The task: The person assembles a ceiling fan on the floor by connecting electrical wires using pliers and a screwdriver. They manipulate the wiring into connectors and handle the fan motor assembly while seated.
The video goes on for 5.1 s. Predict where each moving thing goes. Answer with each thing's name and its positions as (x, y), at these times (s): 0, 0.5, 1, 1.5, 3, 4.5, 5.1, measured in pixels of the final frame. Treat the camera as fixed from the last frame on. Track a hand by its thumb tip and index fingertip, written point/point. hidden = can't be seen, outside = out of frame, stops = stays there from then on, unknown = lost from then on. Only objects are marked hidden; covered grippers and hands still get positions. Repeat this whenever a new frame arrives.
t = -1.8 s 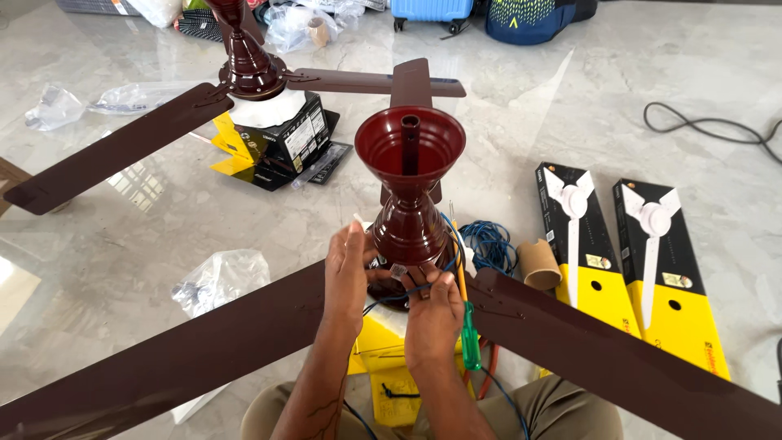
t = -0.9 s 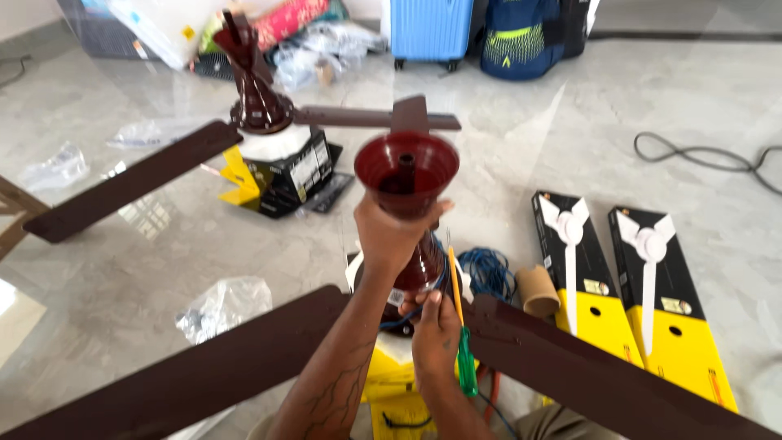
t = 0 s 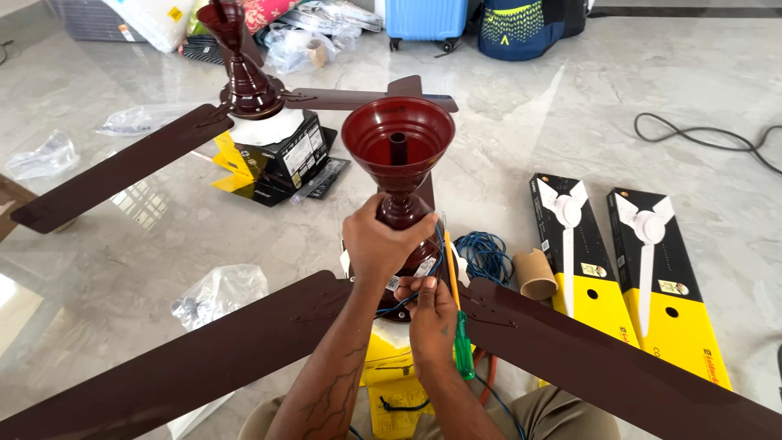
blue and black wire pair: (413, 295) (410, 299) (397, 322) (383, 336) (462, 326) (406, 324) (403, 294)
left hand: (433, 217)/(409, 202) (394, 222)/(375, 202) (389, 325)/(399, 307) (393, 336)/(399, 328) (430, 410)/(437, 427) (396, 259)/(390, 250) (397, 239)/(395, 231)
right hand: (430, 278)/(412, 290) (433, 283)/(415, 289) (398, 342)/(381, 341) (383, 361)/(373, 372) (507, 219)/(506, 228) (408, 277)/(408, 271) (413, 247)/(408, 251)

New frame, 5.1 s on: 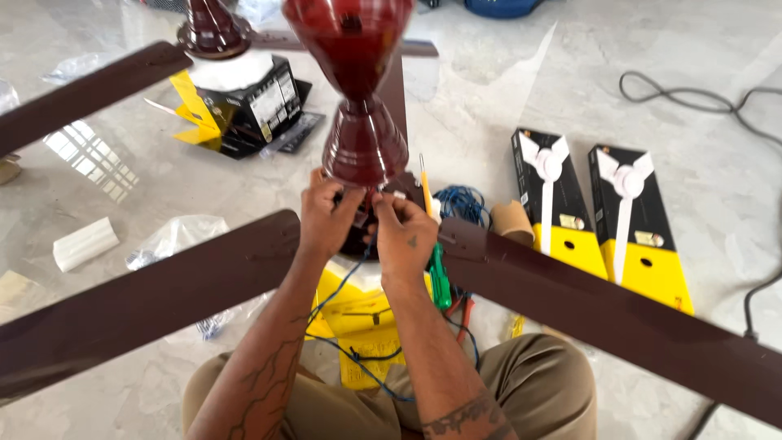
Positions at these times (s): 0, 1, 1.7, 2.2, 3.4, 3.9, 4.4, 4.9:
blue and black wire pair: (368, 247) (372, 257) (383, 267) (351, 400) (355, 274) (347, 267) (364, 232) (362, 281)
maroon fan canopy cup: (351, 34) (351, 34) (351, 34) (351, 34) (355, 54) stops
maroon fan canopy cup: (365, 144) (365, 144) (365, 144) (365, 144) (369, 159) (357, 165) stops
left hand: (362, 189)/(361, 181) (360, 200)/(364, 197) (355, 200)/(360, 199) (380, 204)/(320, 159) (367, 134)/(354, 122) (341, 185)/(360, 188) (363, 204)/(369, 191) (362, 210)/(368, 193)
right hand: (378, 197)/(374, 202) (379, 205)/(377, 219) (368, 204)/(372, 213) (368, 206)/(365, 211) (368, 216)/(370, 226) (376, 204)/(369, 219) (377, 205)/(370, 218) (377, 214)/(372, 210)

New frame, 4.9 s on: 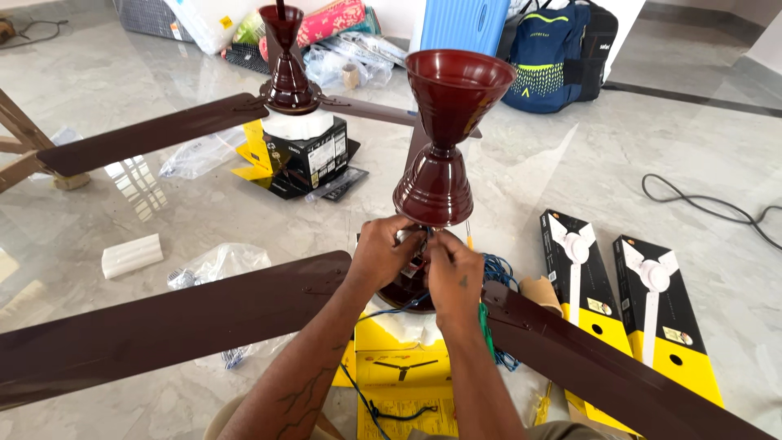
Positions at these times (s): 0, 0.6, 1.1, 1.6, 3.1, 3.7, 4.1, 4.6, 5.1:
blue and black wire pair: (409, 303) (421, 307) (401, 298) (434, 274) (438, 312) (436, 280) (424, 307) (429, 267) (426, 266)
left hand: (419, 234)/(426, 219) (419, 235)/(425, 220) (420, 241)/(424, 229) (435, 299)/(444, 316) (425, 237)/(426, 242) (417, 242)/(425, 245) stops
right hand: (432, 240)/(426, 236) (428, 240)/(427, 238) (430, 253)/(425, 250) (443, 245)/(438, 242) (436, 248)/(432, 249) (437, 243)/(433, 253) (423, 247)/(417, 253) (434, 254)/(428, 259) (435, 261)/(431, 264)

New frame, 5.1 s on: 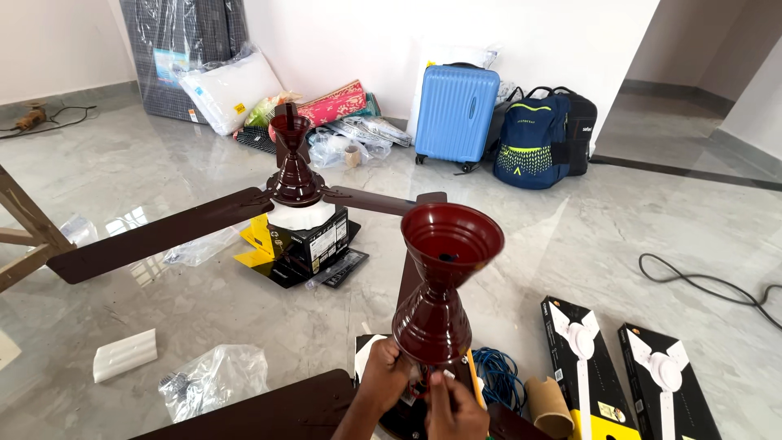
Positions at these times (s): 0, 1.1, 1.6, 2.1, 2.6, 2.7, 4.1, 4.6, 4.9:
blue and black wire pair: (426, 381) (456, 251) (456, 250) (455, 252) (435, 256) (439, 254) (443, 220) (458, 211) (427, 210)
left hand: (418, 350)/(426, 356) (415, 350)/(427, 351) (418, 349)/(428, 351) (421, 356)/(429, 355) (378, 348)/(377, 337) (370, 339)/(362, 330) (454, 178)/(460, 189) (471, 176)/(480, 183) (486, 227)/(474, 210)
right hand: (436, 375)/(432, 376) (432, 365)/(425, 366) (444, 373)/(432, 375) (442, 381)/(440, 370) (439, 376)/(434, 372) (439, 373)/(433, 370) (439, 392)/(432, 392) (439, 392)/(446, 383) (434, 370)/(427, 377)

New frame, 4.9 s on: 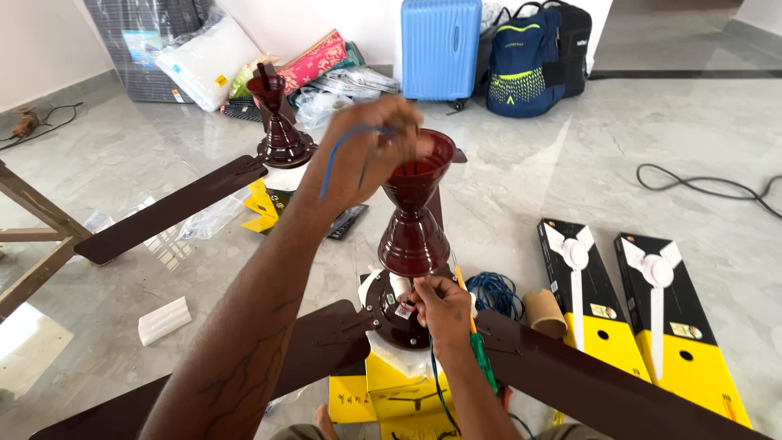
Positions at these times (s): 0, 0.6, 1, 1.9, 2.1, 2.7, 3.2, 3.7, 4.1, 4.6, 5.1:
blue and black wire pair: (385, 131) (396, 119) (397, 125) (396, 121) (398, 115) (402, 119) (405, 143) (411, 138) (413, 150) (423, 143) (416, 149)
left hand: (424, 127)/(415, 115) (423, 156)/(419, 148) (428, 156)/(424, 151) (396, 108)/(397, 105) (402, 105)/(400, 99) (424, 159)/(415, 147) (431, 161)/(421, 149) (426, 150)/(412, 147) (429, 165)/(425, 156) (442, 158)/(415, 154) (365, 295)/(369, 305)
right hand: (419, 279)/(414, 287) (417, 288)/(415, 284) (423, 286)/(422, 285) (420, 279)/(414, 291) (421, 295)/(411, 298) (412, 285)/(411, 288) (418, 276)/(418, 289) (423, 283)/(426, 288) (421, 305)/(432, 295) (434, 342)/(420, 353) (441, 386)/(437, 386)

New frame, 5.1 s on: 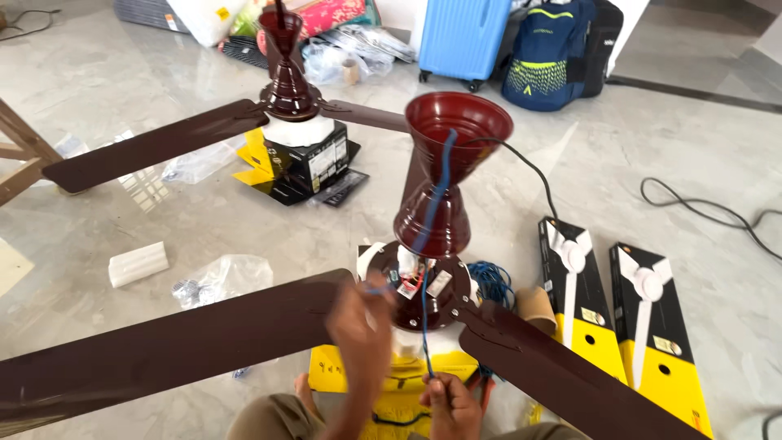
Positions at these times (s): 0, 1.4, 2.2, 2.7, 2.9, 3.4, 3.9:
blue and black wire pair: (451, 137) (507, 136) (524, 114) (489, 114) (501, 117) (497, 105) (537, 117)
left hand: (385, 285)/(386, 295) (451, 122)/(454, 98) (484, 115)/(485, 110) (465, 143)/(463, 142) (484, 139)/(480, 128) (481, 116)/(486, 102) (526, 136)/(529, 111)
right hand: (438, 381)/(433, 380) (453, 282)/(449, 278) (438, 274)/(443, 268) (429, 275)/(436, 271) (433, 263)/(436, 267) (430, 265)/(431, 268) (432, 268)/(433, 274)

